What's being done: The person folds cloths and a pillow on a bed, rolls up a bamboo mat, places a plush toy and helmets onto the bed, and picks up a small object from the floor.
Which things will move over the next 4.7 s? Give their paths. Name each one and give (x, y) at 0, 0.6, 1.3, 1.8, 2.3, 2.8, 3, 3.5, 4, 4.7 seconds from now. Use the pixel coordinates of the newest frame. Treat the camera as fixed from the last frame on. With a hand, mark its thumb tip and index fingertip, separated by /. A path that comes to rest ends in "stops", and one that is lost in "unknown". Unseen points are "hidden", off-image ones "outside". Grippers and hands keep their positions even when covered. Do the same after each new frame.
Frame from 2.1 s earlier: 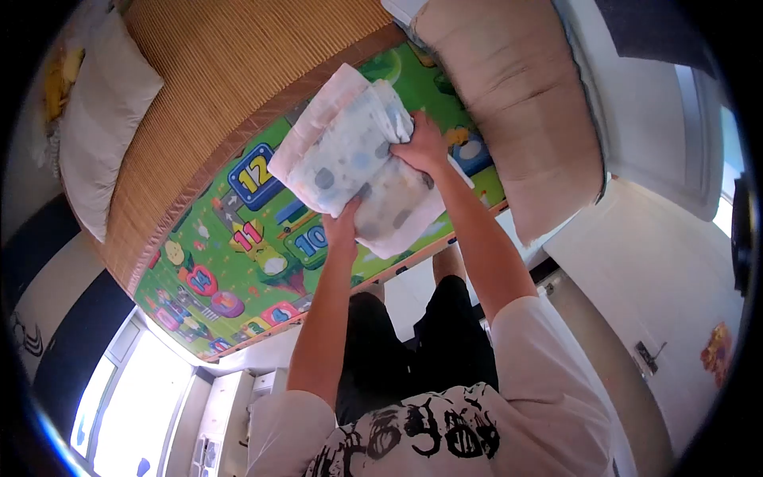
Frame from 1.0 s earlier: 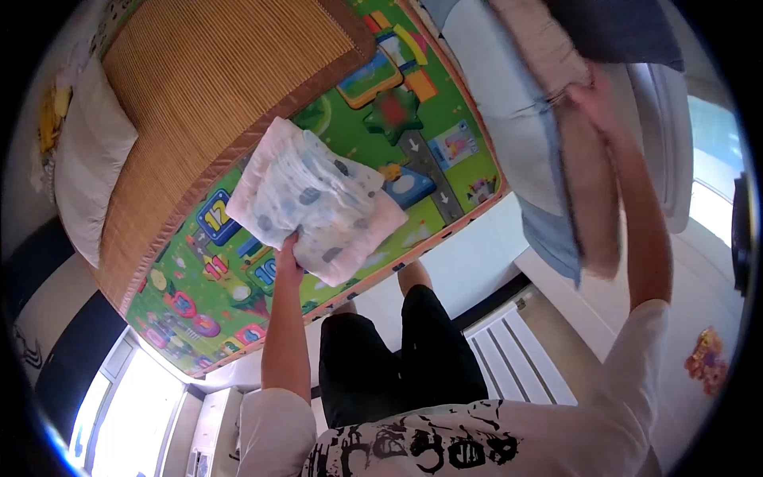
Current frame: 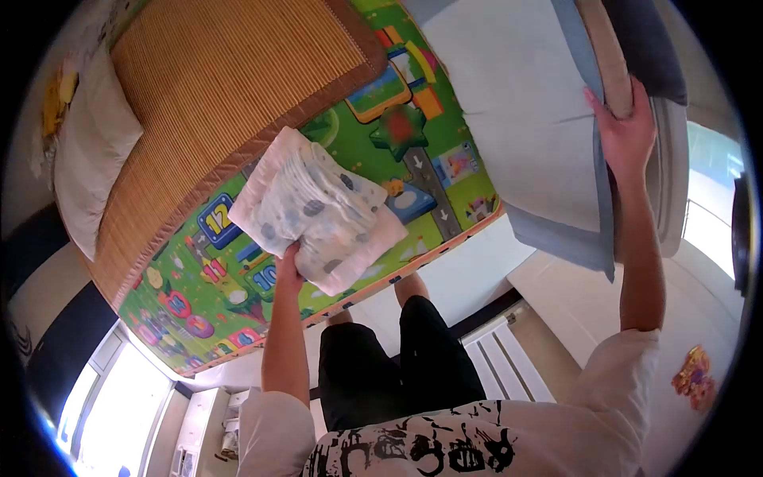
stack of folded pink and dotted cloths: (317, 210) (317, 209) (305, 204) (398, 128) (429, 106) (427, 111) stops
brown pillow with blue cover: (536, 113) (522, 75) (494, 47) stops
bamboo mat: (209, 83) (209, 83) (209, 83) (209, 83) (209, 83) (209, 83) (209, 83) (209, 83) (189, 149) (195, 159)
left hand: (297, 243)/(293, 232) (297, 244)/(291, 235) (297, 243)/(289, 233) (381, 162)/(364, 151) (409, 131)/(377, 123) (325, 221)/(312, 215) (284, 251)/(283, 250) (189, 285)/(197, 275) (144, 258)/(155, 251) (143, 281)/(152, 281)
right hand: (589, 85)/(614, 69) (550, 21)/(566, 5) (323, 205)/(346, 165) (427, 126)/(436, 99) (417, 126)/(432, 89) (396, 135)/(404, 100) (398, 134)/(408, 102) (238, 189)/(242, 187) (201, 187)/(210, 188) (201, 210)/(217, 201)

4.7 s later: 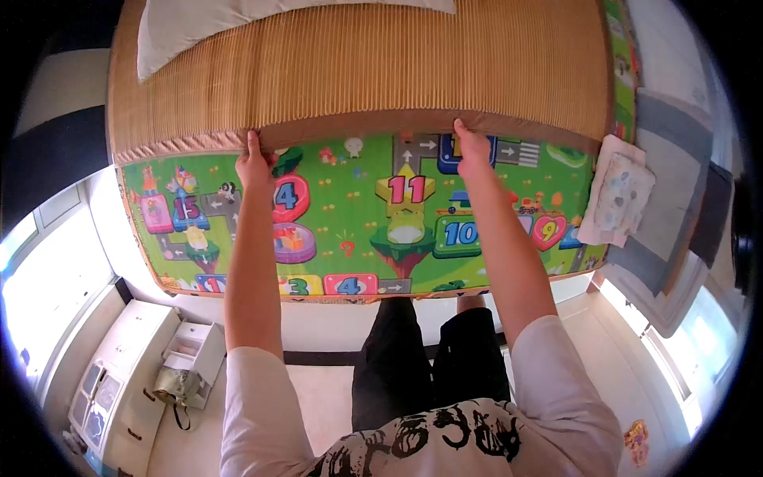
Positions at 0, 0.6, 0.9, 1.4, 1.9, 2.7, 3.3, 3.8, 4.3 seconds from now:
beige striped pillow: (238, 18) (238, 18) (238, 18) (238, 18) (226, 140) (343, 196) (537, 178) (698, 157) (683, 138)
bamboo mat: (370, 50) (389, 126) (433, 126) (439, 128) (451, 105) stops
left hand: (250, 131)/(262, 142) (231, 235)/(246, 238) (251, 282)/(264, 288) (276, 284)/(284, 292) (238, 204)/(259, 195) (276, 266)/(249, 263) (351, 247)/(364, 226) (626, 101)/(614, 95) (662, 160)/(650, 133)
right hand: (455, 119)/(462, 123) (416, 216)/(418, 220) (416, 271)/(416, 277) (429, 210)/(434, 215) (360, 99)/(375, 97) (472, 230)/(504, 206) (576, 229)/(572, 191) unknown

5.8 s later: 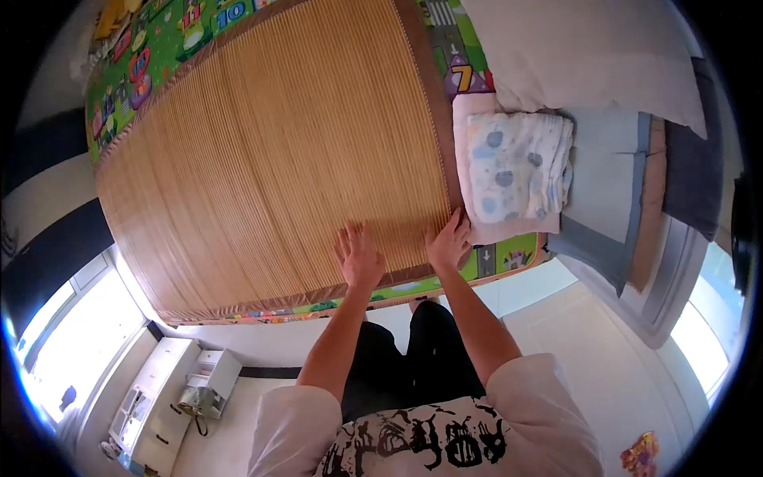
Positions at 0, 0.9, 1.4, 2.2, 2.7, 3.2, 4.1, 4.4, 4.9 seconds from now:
bamboo mat: (280, 161) (261, 183) (263, 179) (258, 181) (254, 187) (246, 190) (235, 203) (227, 207) (226, 209)
left hand: (377, 254)/(363, 224) (410, 228)/(397, 210) (438, 231)/(427, 219) (397, 226)/(383, 216) (379, 235)/(364, 222) (353, 240)/(339, 237) (322, 250)/(306, 244) (310, 252)/(300, 254) (286, 272)/(283, 265)
right hand: (429, 227)/(462, 208) (394, 244)/(408, 233) (422, 234)/(438, 225) (392, 247)/(408, 239) (384, 256)/(403, 241) (362, 261)/(378, 245) (328, 266)/(341, 250) (314, 277)/(320, 261) (290, 272)/(308, 253)

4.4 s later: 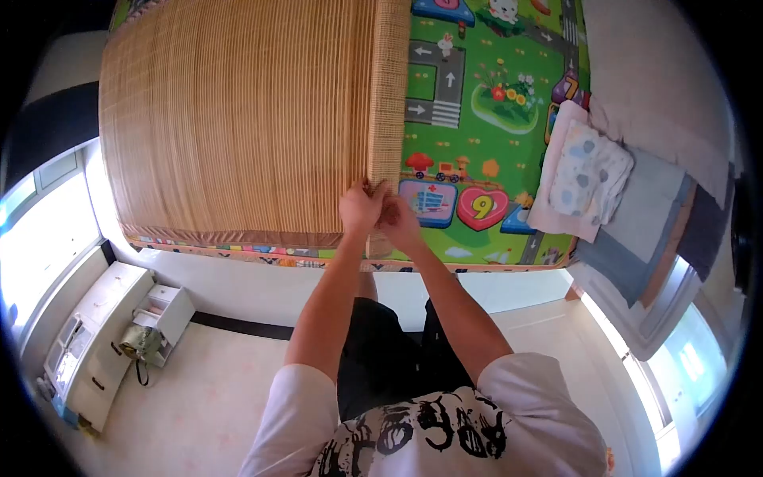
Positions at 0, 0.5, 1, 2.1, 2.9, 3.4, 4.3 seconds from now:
bamboo mat: (256, 117) (239, 124) (218, 138) (199, 161) (195, 165) (179, 173) (178, 167)
left hand: (388, 185)/(366, 186) (346, 201)/(338, 192) (330, 216)/(310, 199) (291, 225)/(261, 213) (279, 233)/(247, 221) (260, 239)/(243, 218) (264, 232)/(226, 218)
right hand: (377, 216)/(388, 200) (345, 204)/(374, 188) (328, 205)/(330, 201) (263, 198)/(280, 184) (253, 191)/(274, 173) (234, 214)/(224, 177) (233, 210)/(215, 180)

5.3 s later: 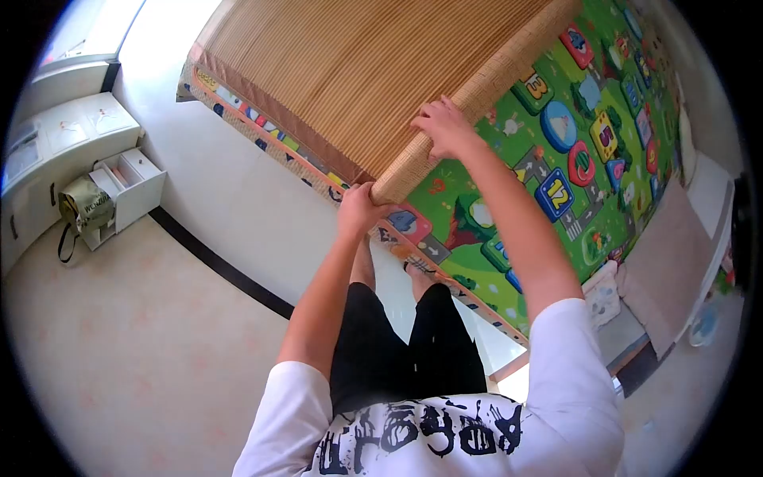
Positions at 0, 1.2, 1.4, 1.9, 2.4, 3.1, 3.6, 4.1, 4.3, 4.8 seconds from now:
bamboo mat: (381, 69) (340, 47) (330, 45) (338, 50) (412, 92) (476, 126) (483, 123) (479, 113) (468, 109) (452, 98)
left hand: (395, 211)/(376, 186) (346, 171)/(325, 141) (354, 177)/(327, 131) (352, 170)/(340, 141) (449, 249)/(441, 228) (474, 272)/(478, 231) (477, 268)/(478, 222) (477, 225)/(463, 201) (473, 221)/(466, 191) (459, 191)/(448, 168)
right hand: (432, 154)/(415, 126) (388, 130)/(354, 98) (374, 122)/(336, 91) (405, 88)/(397, 83) (497, 185)/(493, 177) (508, 219)/(506, 208) (516, 217)/(527, 219) (506, 197)/(514, 199) (492, 190)/(510, 196) (480, 174)/(498, 180)

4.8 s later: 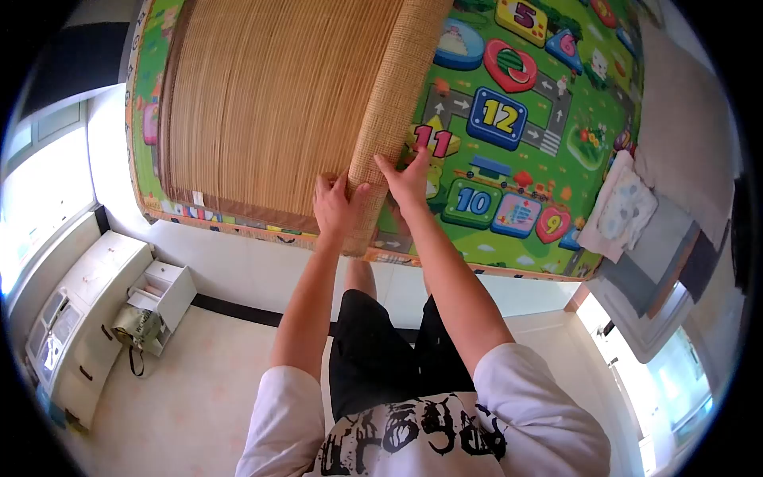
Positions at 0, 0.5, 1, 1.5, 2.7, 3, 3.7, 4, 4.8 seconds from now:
bamboo mat: (304, 107) (271, 113) (257, 118) (239, 121) (259, 129) (257, 126) (229, 130) (223, 126) (207, 133)
left hand: (366, 187)/(346, 170) (329, 189)/(300, 166) (292, 181)/(280, 169) (287, 213)/(258, 188) (301, 218)/(271, 190) (288, 208)/(268, 187) (245, 196)/(228, 187) (225, 192)/(222, 191) (200, 188)/(197, 179)
right hand: (378, 157)/(407, 147) (307, 158)/(330, 143) (299, 160)/(340, 152) (282, 165)/(306, 157) (288, 197)/(321, 178) (289, 201)/(317, 180) (255, 186)/(276, 163) (231, 190)/(261, 165) (207, 191)/(232, 169)

